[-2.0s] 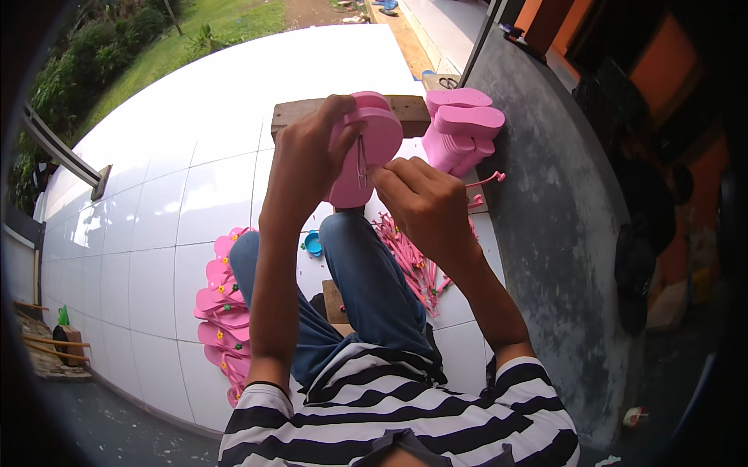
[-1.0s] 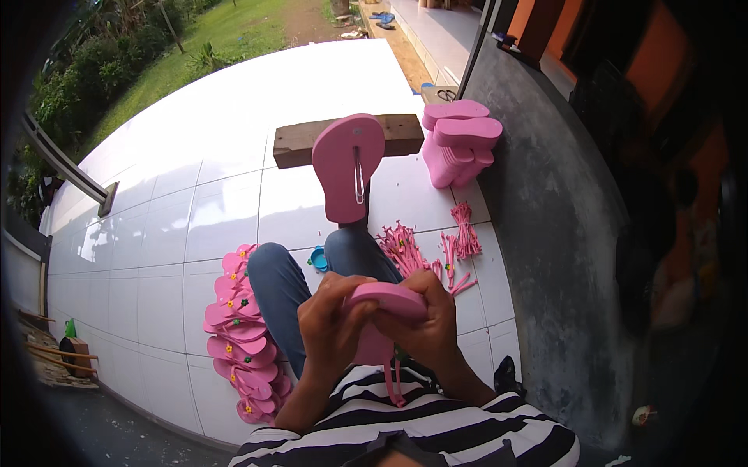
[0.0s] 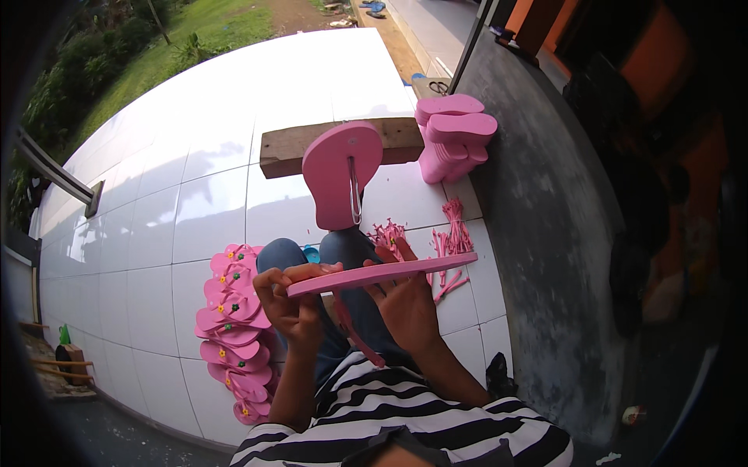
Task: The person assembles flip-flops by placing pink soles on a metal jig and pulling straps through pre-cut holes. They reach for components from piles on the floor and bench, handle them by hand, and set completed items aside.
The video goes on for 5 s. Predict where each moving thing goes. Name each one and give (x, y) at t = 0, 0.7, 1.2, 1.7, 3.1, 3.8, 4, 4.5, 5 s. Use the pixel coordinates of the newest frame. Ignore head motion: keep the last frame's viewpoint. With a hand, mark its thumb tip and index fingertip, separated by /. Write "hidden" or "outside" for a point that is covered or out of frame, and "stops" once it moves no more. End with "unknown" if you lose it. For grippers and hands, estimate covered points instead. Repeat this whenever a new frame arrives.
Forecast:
pink flip-flop sole: (381, 274) (375, 243) (376, 189) (366, 173) stops
pink strap with green flower: (352, 329) hidden hidden (392, 239) (381, 291) (379, 285) (370, 284) (360, 265) (375, 262)
left hand: (316, 290)/(288, 272) (358, 258)/(341, 245) (345, 201)/(333, 194) (367, 250)/(366, 244) (380, 312)/(383, 298) (377, 307)/(373, 305) (371, 284)/(372, 292) (302, 154)/(305, 137) (361, 174)/(351, 154)
right hand: (421, 269)/(394, 245) (370, 257)/(384, 233) (371, 211)/(407, 173) (385, 246)/(398, 236) (387, 304)/(376, 308) (395, 293)/(380, 266) (383, 284)/(374, 263) (357, 234)/(364, 224) (364, 214)/(361, 206)

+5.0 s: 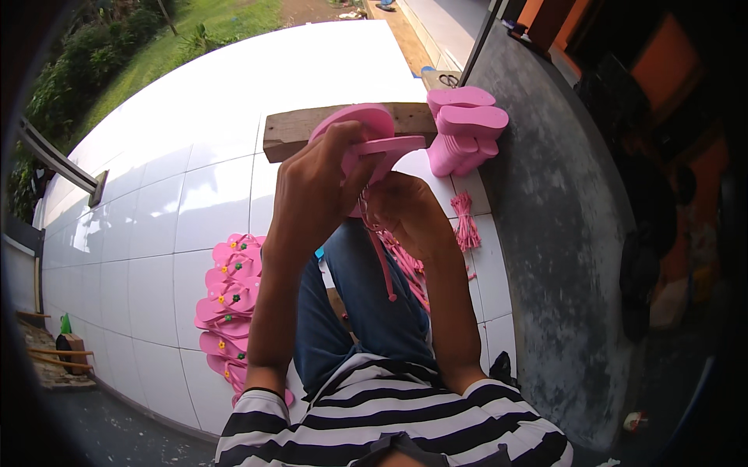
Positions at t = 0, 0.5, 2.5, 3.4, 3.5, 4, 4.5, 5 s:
pink flip-flop sole: (376, 161) (380, 180) (351, 244) (340, 168) (340, 168) (340, 168) (340, 168) (349, 173)
pink strap with green flower: (381, 255) (392, 223) (349, 260) (355, 238) (356, 243) (392, 221) (372, 191) (378, 213)
left hand: (369, 160)/(358, 139) (334, 185)/(349, 158) (372, 252)/(333, 236) (366, 292)/(378, 277) (368, 305)/(381, 291) (390, 259)/(392, 253) (299, 176)/(279, 151) (341, 149)/(325, 128)
right hand: (371, 203)/(368, 195) (370, 199)/(376, 134) (380, 244)/(390, 224) (340, 317)/(343, 310) (359, 328)/(361, 329) (411, 227)/(400, 214) (381, 217)/(364, 227) (372, 204)/(362, 214)

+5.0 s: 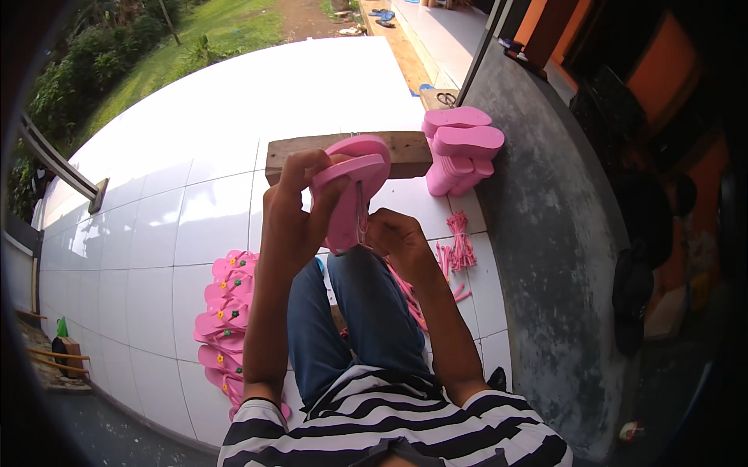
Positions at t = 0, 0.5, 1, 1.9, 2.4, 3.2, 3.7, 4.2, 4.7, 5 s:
pink flip-flop sole: (347, 198) (347, 211) (347, 243) (357, 303) (488, 313) (483, 326) stops
pink flip-flop sole: (369, 149) (369, 149) (369, 149) (369, 149) (369, 149) (369, 149) (369, 149) (369, 149) (349, 189) (347, 188)
pink strap with green flower: (372, 248) (376, 236) (376, 292) (375, 330) (493, 315) (483, 333) stops
pink strap with yellow flower: hidden hidden hidden hidden hidden (375, 319) (379, 298) (378, 248) (368, 233) (364, 218)
left hand: (339, 178)/(324, 157) (341, 196)/(333, 187) (338, 215)/(331, 216) (338, 275)/(332, 267) (332, 276)/(337, 273) (360, 319)/(357, 314) (378, 323)/(378, 318) (346, 255)/(344, 246) (351, 154)/(344, 140) (354, 168)/(347, 149)
right hand: (368, 229)/(359, 239) (391, 202)/(373, 173) (375, 213)/(352, 203) (395, 313)/(391, 305) (487, 326)/(482, 325) (467, 295)/(472, 289) (409, 266)/(404, 257) (381, 241)/(382, 223) (372, 246)/(376, 231) (383, 233)/(375, 218)

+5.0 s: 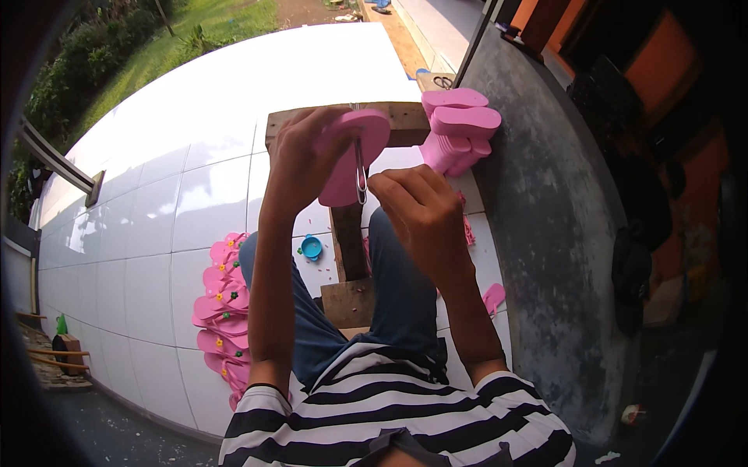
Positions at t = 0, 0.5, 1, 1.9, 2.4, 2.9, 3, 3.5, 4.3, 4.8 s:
pink flip-flop sole: (349, 154) (359, 186) (398, 354) (341, 244) (379, 248) (384, 227) (382, 223) (376, 142) (375, 149) (375, 149)
pink strap with yellow flower: (366, 184) (376, 235) (403, 374) (345, 285) (355, 272) (368, 255) (371, 251) (357, 221) (372, 242) (376, 246)
left hand: (355, 136)/(349, 118) (360, 180)/(351, 157) (411, 355)/(382, 338) (309, 283)/(279, 255) (360, 253)/(353, 231) (364, 222)/(350, 208) (364, 218)/(348, 203) (352, 151)/(340, 140) (331, 268)/(331, 262) (377, 269)/(370, 260)
right hand: (385, 200)/(378, 184) (365, 179)/(364, 155) (382, 355)/(406, 316) (411, 225)/(368, 221) (373, 259)/(384, 234) (375, 236)/(397, 197) (377, 230)/(400, 186) (372, 161)/(429, 131) (380, 262)/(377, 265) (387, 251)/(384, 230)

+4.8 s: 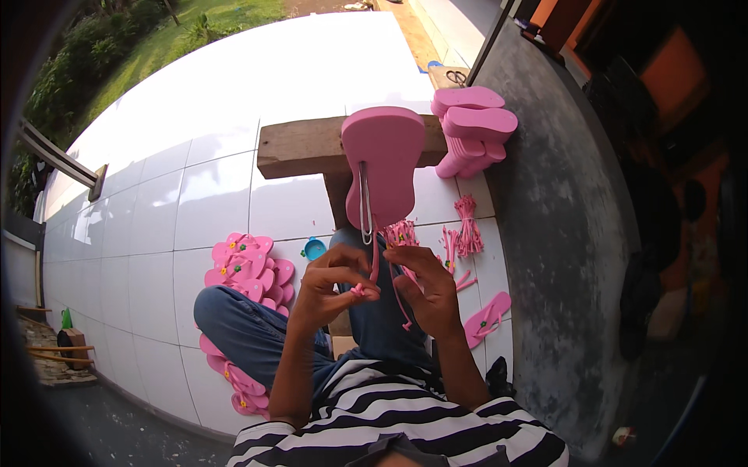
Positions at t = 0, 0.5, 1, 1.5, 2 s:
pink flip-flop sole: (382, 166) (382, 166) (382, 166) (379, 169) (380, 202)
pink strap with yellow flower: (380, 271) (369, 295) (387, 282) (377, 241) (383, 266)
left hand: (380, 295)/(373, 286) (374, 299)/(363, 277) (304, 176)/(294, 166) (368, 147)/(356, 127) (369, 207)/(359, 190)
right hand: (391, 278)/(389, 254) (370, 289)/(366, 278) (377, 244)/(381, 233) (371, 244)/(374, 236) (379, 250)/(382, 227)

